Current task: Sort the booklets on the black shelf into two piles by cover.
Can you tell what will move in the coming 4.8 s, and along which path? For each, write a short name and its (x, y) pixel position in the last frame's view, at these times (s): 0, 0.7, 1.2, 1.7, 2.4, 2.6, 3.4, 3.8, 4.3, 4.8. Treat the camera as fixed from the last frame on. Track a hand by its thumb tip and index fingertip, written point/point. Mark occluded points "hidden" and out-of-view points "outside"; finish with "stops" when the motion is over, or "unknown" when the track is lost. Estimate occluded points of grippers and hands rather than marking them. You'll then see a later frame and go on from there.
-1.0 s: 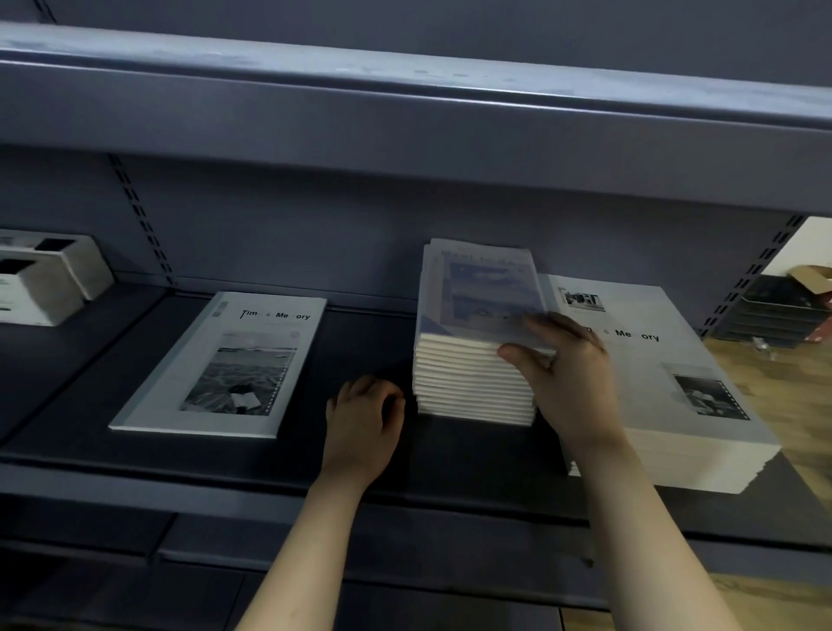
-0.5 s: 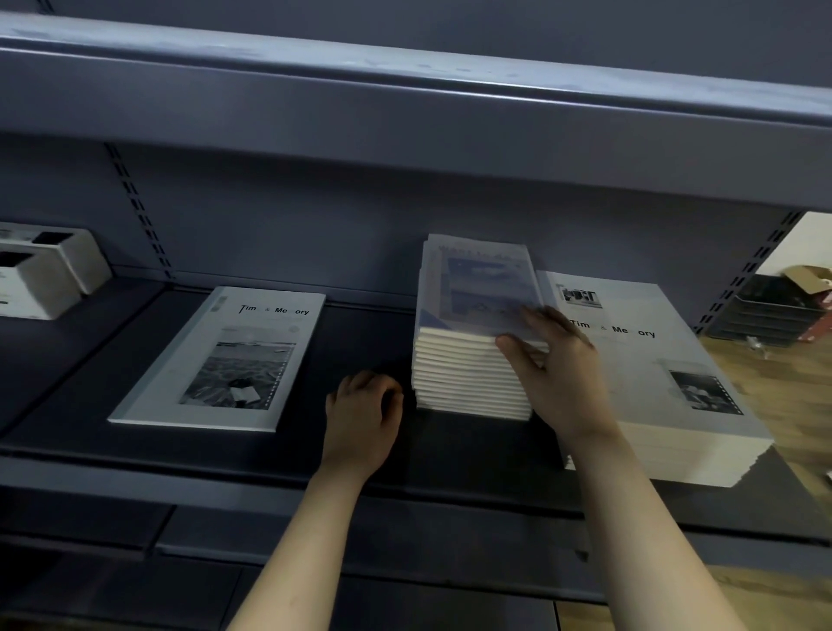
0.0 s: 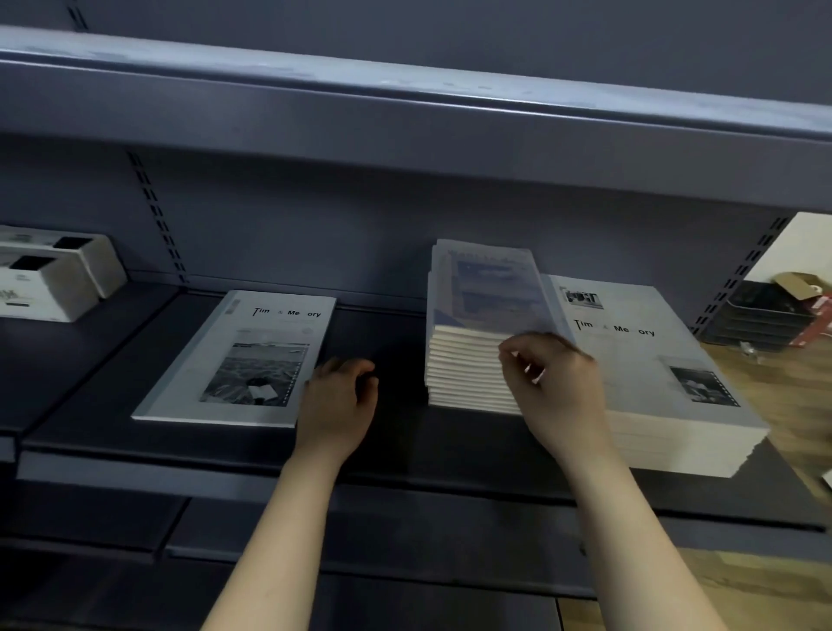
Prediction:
white Time & Memory booklet with beach photo: (247, 355) (251, 353) (269, 356) (284, 296) (529, 306) (605, 306) (651, 344) (645, 351) (662, 352) (653, 344)
left hand: (370, 378)/(373, 367) (221, 388)/(196, 377) (208, 364)/(181, 366) (182, 353)/(194, 347) (415, 351)/(438, 366) (471, 376)/(486, 405) (518, 407)/(507, 431) (514, 408)/(507, 424) stops
right hand: (508, 362)/(501, 358) (395, 427)/(386, 422) (394, 428)/(386, 417) (377, 393)/(371, 392) (601, 370)/(594, 357) (676, 371)/(667, 356) (733, 375)/(733, 375) (719, 381)/(751, 370) (707, 440)/(707, 377) (688, 429)/(699, 367)

